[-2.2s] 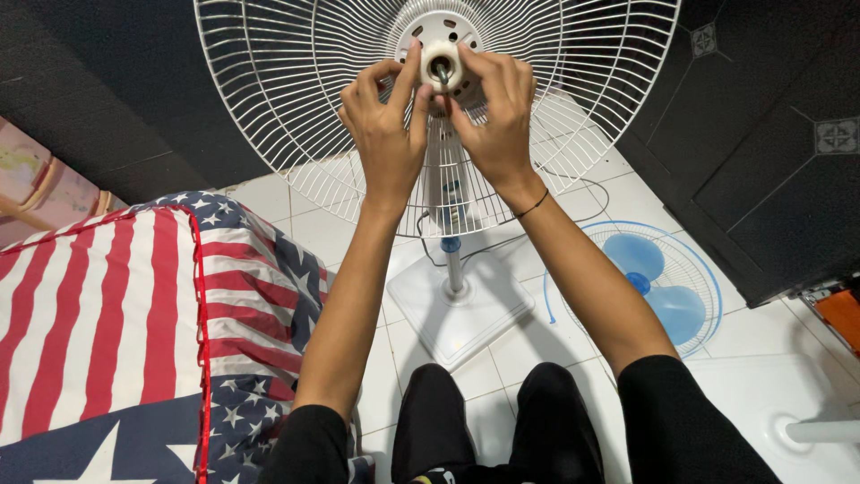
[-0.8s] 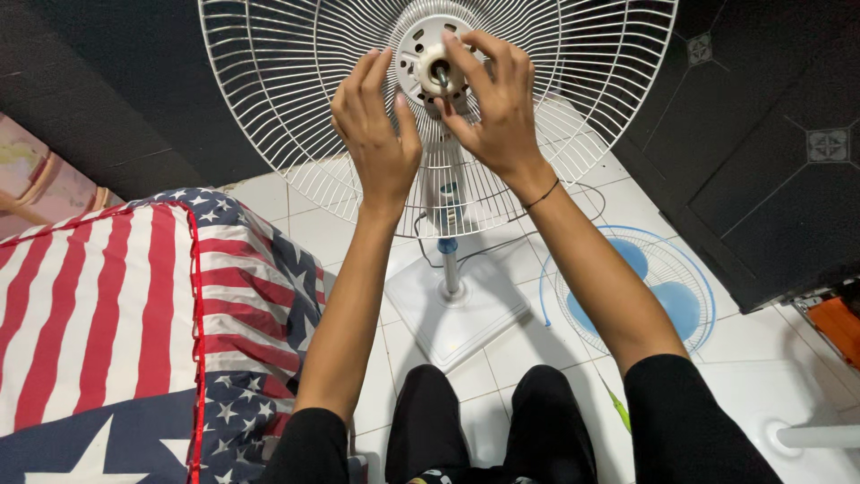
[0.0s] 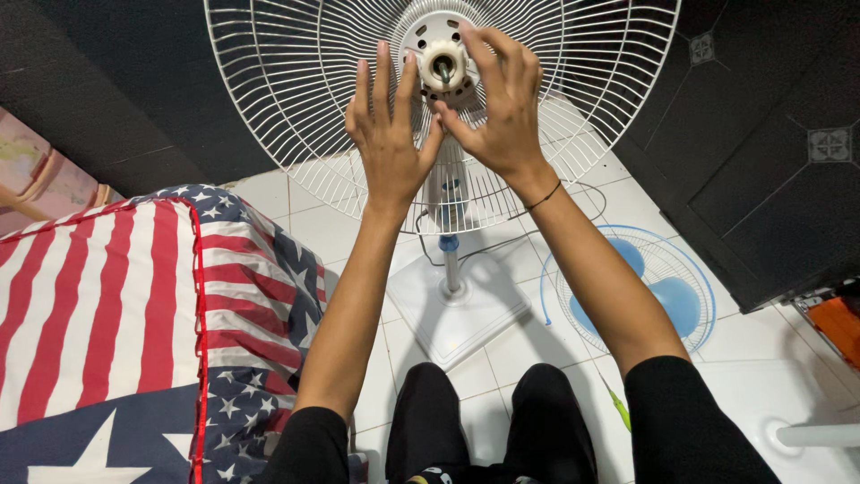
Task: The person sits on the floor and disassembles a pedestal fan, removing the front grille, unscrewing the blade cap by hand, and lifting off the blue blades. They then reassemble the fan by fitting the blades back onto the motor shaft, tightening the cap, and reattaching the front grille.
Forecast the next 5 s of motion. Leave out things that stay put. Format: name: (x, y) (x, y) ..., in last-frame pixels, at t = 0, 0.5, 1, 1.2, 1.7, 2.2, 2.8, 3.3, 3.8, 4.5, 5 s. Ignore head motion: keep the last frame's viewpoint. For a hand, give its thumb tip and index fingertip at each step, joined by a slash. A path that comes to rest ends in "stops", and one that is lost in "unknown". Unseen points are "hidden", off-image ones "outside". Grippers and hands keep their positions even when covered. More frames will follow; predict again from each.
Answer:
right hand: (438, 106)/(465, 40) (441, 99)/(463, 47) (435, 107)/(458, 36) (449, 109)/(471, 57) (440, 98)/(453, 40) (418, 90)/(476, 59) (454, 105)/(475, 63) (431, 91)/(459, 42) (446, 103)/(465, 39) (440, 92)/(453, 39) (443, 93)/(450, 29)

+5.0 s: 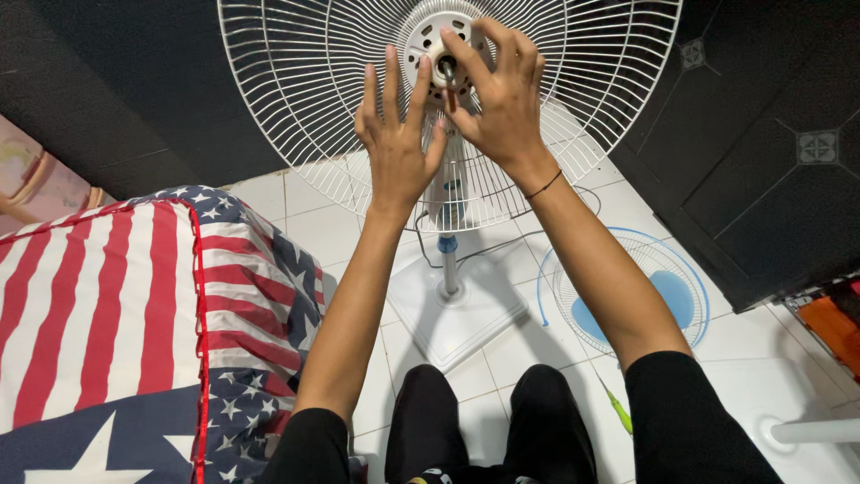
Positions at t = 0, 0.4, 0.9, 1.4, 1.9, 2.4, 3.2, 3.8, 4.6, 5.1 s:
left hand: (441, 123)/(424, 67) (446, 127)/(408, 63) (443, 127)/(409, 65) (445, 126)/(409, 65) (445, 129)/(411, 66) (444, 130)/(406, 66) (445, 131)/(414, 67) (445, 132)/(412, 67) (444, 131)/(393, 71) (446, 131)/(396, 70)
right hand: (448, 96)/(456, 34) (429, 96)/(477, 37) (435, 94)/(482, 51) (435, 91)/(469, 44) (428, 92)/(461, 44) (448, 96)/(464, 39) (425, 84)/(464, 42) (425, 86)/(467, 46) (428, 90)/(473, 41) (428, 87)/(470, 33)

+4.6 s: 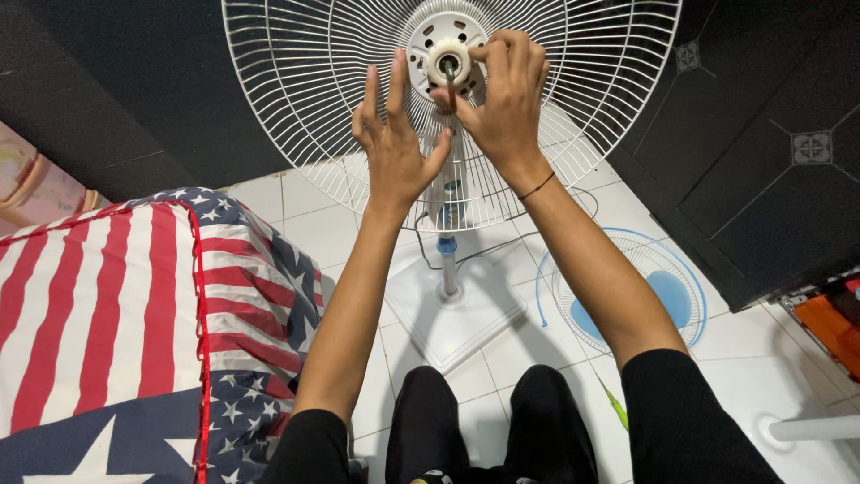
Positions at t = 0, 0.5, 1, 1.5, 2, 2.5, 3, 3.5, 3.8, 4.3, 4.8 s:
left hand: (447, 133)/(397, 73) (449, 134)/(401, 72) (447, 133)/(404, 71) (449, 134)/(406, 72) (449, 136)/(407, 71) (448, 137)/(408, 72) (454, 100)/(408, 54) (440, 103)/(416, 66) (434, 105)/(410, 64) (441, 108)/(412, 64) (440, 109)/(411, 64)
right hand: (431, 93)/(477, 45) (432, 89)/(474, 37) (427, 87)/(472, 44) (428, 90)/(467, 42) (446, 95)/(471, 42) (442, 88)/(469, 45) (464, 95)/(455, 40) (455, 99)/(468, 48) (455, 93)/(458, 47) (450, 98)/(462, 40) (446, 101)/(472, 44)

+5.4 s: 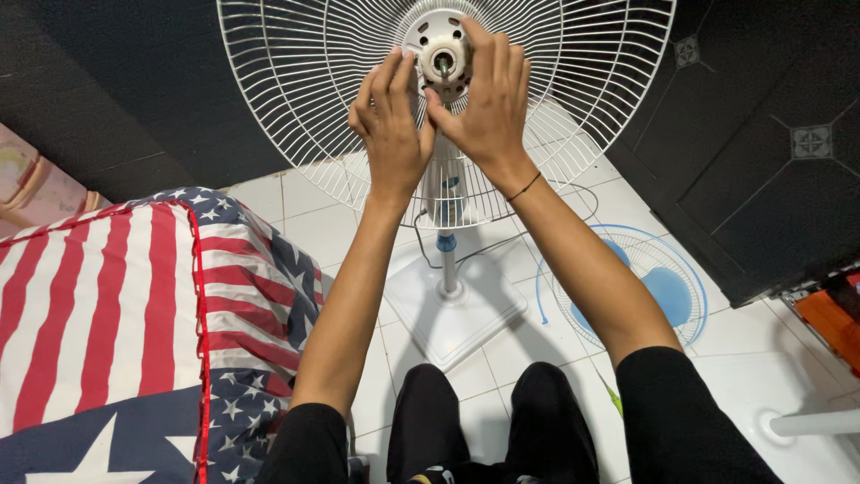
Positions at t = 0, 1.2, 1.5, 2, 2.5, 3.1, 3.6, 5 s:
left hand: (429, 109)/(405, 59) (465, 81)/(414, 62) (447, 94)/(420, 49) (431, 97)/(410, 46) (431, 105)/(396, 53) (434, 109)/(399, 56) (434, 108)/(401, 55) (435, 112)/(408, 59)
right hand: (430, 91)/(465, 36) (470, 94)/(482, 44) (471, 87)/(458, 28) (452, 91)/(459, 43) (461, 82)/(443, 40) (466, 79)/(444, 38) (465, 80)/(440, 26) (455, 89)/(451, 32)

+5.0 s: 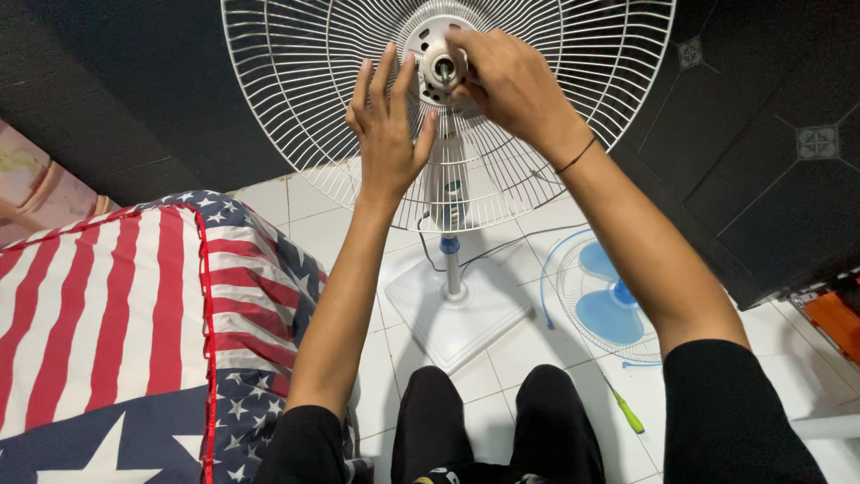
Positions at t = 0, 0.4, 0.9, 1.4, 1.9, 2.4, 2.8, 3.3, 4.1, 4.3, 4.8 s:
left hand: (435, 115)/(407, 62) (434, 115)/(407, 63) (436, 108)/(405, 59) (439, 104)/(410, 60) (444, 98)/(418, 59) (448, 92)/(425, 53) (443, 92)/(423, 53) (434, 90)/(427, 48) (428, 85)/(432, 47) (427, 86)/(424, 46) (431, 175)/(413, 140)
right hand: (454, 91)/(449, 34) (454, 80)/(437, 38) (465, 82)/(438, 25) (461, 75)/(437, 37) (454, 81)/(444, 35) (460, 81)/(441, 36) (458, 73)/(440, 34) (457, 77)/(450, 37) (445, 89)/(455, 42) (447, 91)/(452, 40) (466, 152)/(479, 94)

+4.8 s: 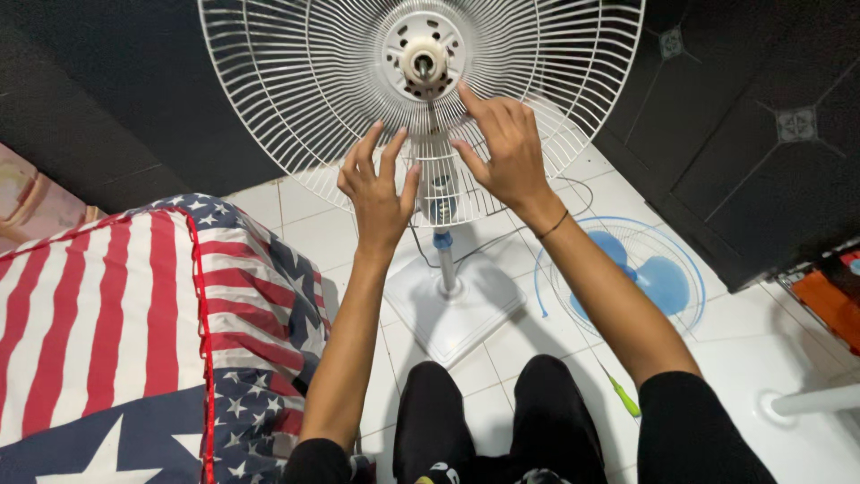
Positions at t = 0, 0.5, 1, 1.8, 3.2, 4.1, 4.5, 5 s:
blue three-blade fan propeller: (634, 273) (634, 273) (634, 273) (634, 273) (634, 273) (667, 253) (663, 260) (637, 279)
left hand: (420, 168)/(401, 135) (440, 238)/(445, 239) (515, 317)/(504, 313) (595, 320)/(587, 317) (603, 276)/(596, 277) (669, 254)/(660, 228) (699, 268)/(690, 247) (660, 288)/(653, 274)
right hand: (452, 143)/(461, 87) (491, 217)/(493, 205) (530, 318)/(539, 325) (669, 340)/(668, 351) (634, 299)/(640, 303) (685, 316)/(684, 317) (702, 365)/(696, 362) (734, 395)/(718, 368)

